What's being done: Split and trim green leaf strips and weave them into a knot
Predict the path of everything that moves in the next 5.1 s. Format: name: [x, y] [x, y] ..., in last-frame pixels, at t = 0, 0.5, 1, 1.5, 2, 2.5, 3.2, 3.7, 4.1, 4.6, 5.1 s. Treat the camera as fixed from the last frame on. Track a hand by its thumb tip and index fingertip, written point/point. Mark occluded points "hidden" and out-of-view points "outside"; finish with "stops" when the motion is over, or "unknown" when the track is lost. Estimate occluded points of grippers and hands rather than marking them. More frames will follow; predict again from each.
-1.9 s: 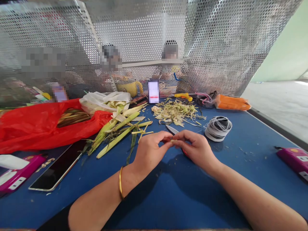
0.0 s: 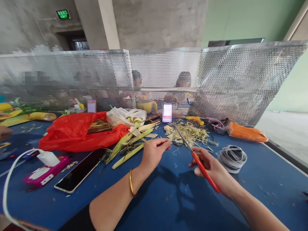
scissors with red and yellow handles: [196, 159] [195, 170] [195, 171] [194, 170] [193, 170] [193, 170] [193, 170] [197, 167] [188, 186] [195, 191] [195, 191]
small folded pale leaf piece: [170, 141] [171, 141] [171, 142] [171, 143] [169, 142] [169, 143] [169, 143] [171, 142] [176, 147] [181, 156] [180, 158]
left hand: [171, 142]/[171, 141] [170, 144]/[172, 144] [171, 144]/[172, 143] [171, 145]/[172, 144] [170, 143]/[171, 142] [170, 144]/[171, 143] [170, 145]/[172, 144] [172, 145]/[172, 144] [178, 148]/[178, 152] [185, 157]/[183, 163] [183, 160]/[184, 163]
right hand: [190, 171]/[189, 151] [185, 175]/[183, 157] [185, 172]/[181, 167] [185, 172]/[183, 168] [185, 175]/[184, 157] [185, 172]/[183, 162] [186, 173]/[183, 161] [189, 165]/[189, 159] [193, 183]/[191, 179] [213, 161]/[206, 162] [210, 159]/[205, 161]

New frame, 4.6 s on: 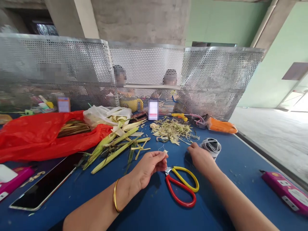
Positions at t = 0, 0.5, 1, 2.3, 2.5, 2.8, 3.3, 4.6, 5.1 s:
scissors with red and yellow handles: [179, 183] [179, 183] hidden [175, 183] [197, 191] [209, 198] [192, 181] [185, 186] [185, 186]
small folded pale leaf piece: [166, 152] [165, 154] [169, 161] [153, 144] [154, 143] [156, 145] [159, 150] [167, 161] [174, 154]
spool of grey thread: [211, 148] [211, 148] [197, 152] [207, 149] stops
short length of grey thread: hidden hidden hidden hidden hidden hidden [160, 171] [165, 170] [168, 169]
left hand: [168, 152]/[167, 158] [168, 155]/[168, 158] [170, 161]/[171, 165] [154, 145]/[154, 146] [155, 145]/[155, 146] [156, 147]/[156, 148] [161, 151]/[161, 155] [170, 161]/[165, 165] [167, 176]/[170, 173]
right hand: [195, 154]/[189, 154] [192, 152]/[188, 154] [166, 185]/[168, 191] [193, 194]/[177, 167] [198, 198]/[189, 182] [202, 188]/[197, 189] [182, 173]/[187, 173] [164, 162]/[167, 162] [174, 153]/[175, 155]

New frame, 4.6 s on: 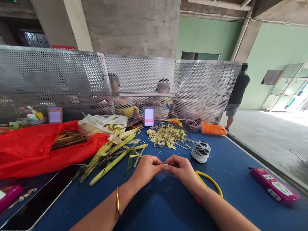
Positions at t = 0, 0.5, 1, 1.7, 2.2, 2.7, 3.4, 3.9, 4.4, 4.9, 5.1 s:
small folded pale leaf piece: [165, 166] [172, 158] [171, 158] [161, 151] [158, 156] [158, 157] [159, 155] [158, 154] [162, 166] [163, 157] [162, 156]
knotted green leaf strips: [137, 156] [137, 156] [142, 153] [158, 157] [156, 157] [155, 157] [158, 157] [153, 155] [158, 160] [158, 156] [158, 157]
left hand: [168, 165]/[163, 169] [166, 180]/[169, 177] [142, 156]/[140, 156] [160, 151]/[162, 156] [160, 151]/[163, 154] [159, 153]/[164, 156] [161, 154]/[164, 156] [158, 152]/[160, 156] [161, 165]/[161, 171] [163, 153]/[162, 155] [163, 154]/[161, 155]
right hand: [163, 166]/[165, 166] [171, 157]/[173, 159] [171, 156]/[172, 159] [161, 147]/[162, 149] [161, 153]/[161, 156] [161, 153]/[162, 157] [162, 151]/[164, 154] [162, 156]/[157, 159] [161, 160]/[163, 164] [165, 151]/[165, 155] [165, 152]/[165, 155]

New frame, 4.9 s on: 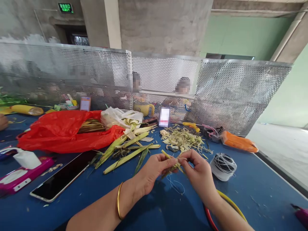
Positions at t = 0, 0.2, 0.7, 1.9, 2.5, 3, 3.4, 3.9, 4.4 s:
small folded pale leaf piece: [178, 164] [176, 162] [176, 163] [173, 162] [174, 164] [174, 156] [171, 153] [173, 153] [176, 157]
knotted green leaf strips: [173, 162] [172, 162] [173, 165] [170, 165] [171, 166] [166, 160] [165, 160] [168, 161] [170, 166]
short length of grey thread: [177, 186] [177, 186] [177, 186] [177, 186] [177, 186] [177, 186] [177, 185] [181, 188] [182, 191]
left hand: [179, 159]/[176, 161] [179, 161]/[176, 161] [175, 163]/[172, 159] [176, 161]/[176, 167] [178, 163]/[178, 169] [171, 159]/[171, 166] [170, 156]/[170, 160] [170, 156]/[173, 158] [174, 161]/[178, 165]
right hand: [180, 158]/[181, 162] [180, 159]/[179, 162] [177, 158]/[179, 163] [178, 161]/[172, 162] [180, 161]/[177, 167] [178, 166]/[175, 167] [184, 180]/[180, 184] [177, 161]/[180, 164] [174, 162]/[176, 163]

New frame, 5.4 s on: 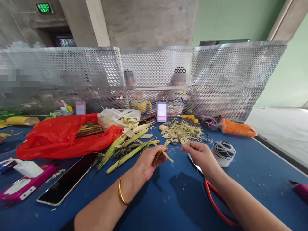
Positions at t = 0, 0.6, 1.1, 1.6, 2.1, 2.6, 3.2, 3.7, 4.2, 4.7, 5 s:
small folded pale leaf piece: [167, 144] [174, 148] [170, 146] [185, 163] [185, 165] [185, 168] [180, 157] [176, 149] [177, 162] [172, 147] [179, 162]
knotted green leaf strips: [164, 153] [170, 157] [167, 155] [175, 167] [166, 155] [174, 167] [168, 159] [169, 154] [171, 162] [166, 151] [173, 159]
left hand: [165, 148]/[166, 149] [171, 152]/[174, 152] [170, 150]/[172, 153] [182, 166]/[182, 171] [170, 154]/[168, 161] [179, 170]/[179, 175] [170, 157]/[168, 166] [172, 151]/[175, 154] [174, 163]/[172, 170] [169, 149]/[168, 155] [174, 163]/[172, 170]
right hand: [181, 145]/[181, 152] [179, 149]/[180, 156] [178, 150]/[179, 156] [177, 156]/[180, 162] [174, 159]/[171, 167] [182, 148]/[185, 153] [173, 157]/[175, 166] [178, 150]/[181, 152] [176, 153]/[176, 158] [172, 159]/[175, 168] [180, 154]/[178, 162]

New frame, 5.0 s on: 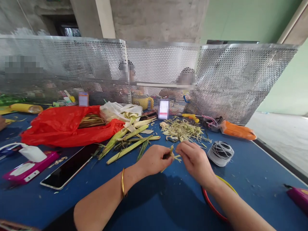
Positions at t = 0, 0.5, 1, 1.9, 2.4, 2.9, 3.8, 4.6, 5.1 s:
small folded pale leaf piece: [177, 158] [172, 144] hidden hidden [174, 149] [172, 151] [174, 149] [169, 142] [175, 148]
knotted green leaf strips: [171, 155] [165, 145] [167, 152] [168, 152] [168, 152] [165, 153] [167, 151] [165, 150] [170, 156]
left hand: [172, 158]/[170, 165] [167, 146]/[166, 153] [171, 150]/[169, 156] [169, 153]/[167, 159] [174, 150]/[174, 156] [169, 154]/[167, 160] [173, 151]/[172, 154] [167, 145]/[170, 145] [171, 150]/[174, 151]
right hand: [179, 150]/[177, 158] [172, 154]/[172, 162] [173, 153]/[174, 163] [174, 153]/[174, 161] [172, 155]/[174, 160] [177, 158]/[173, 162] [172, 155]/[173, 160] [176, 148]/[175, 143] [170, 158]/[168, 157]

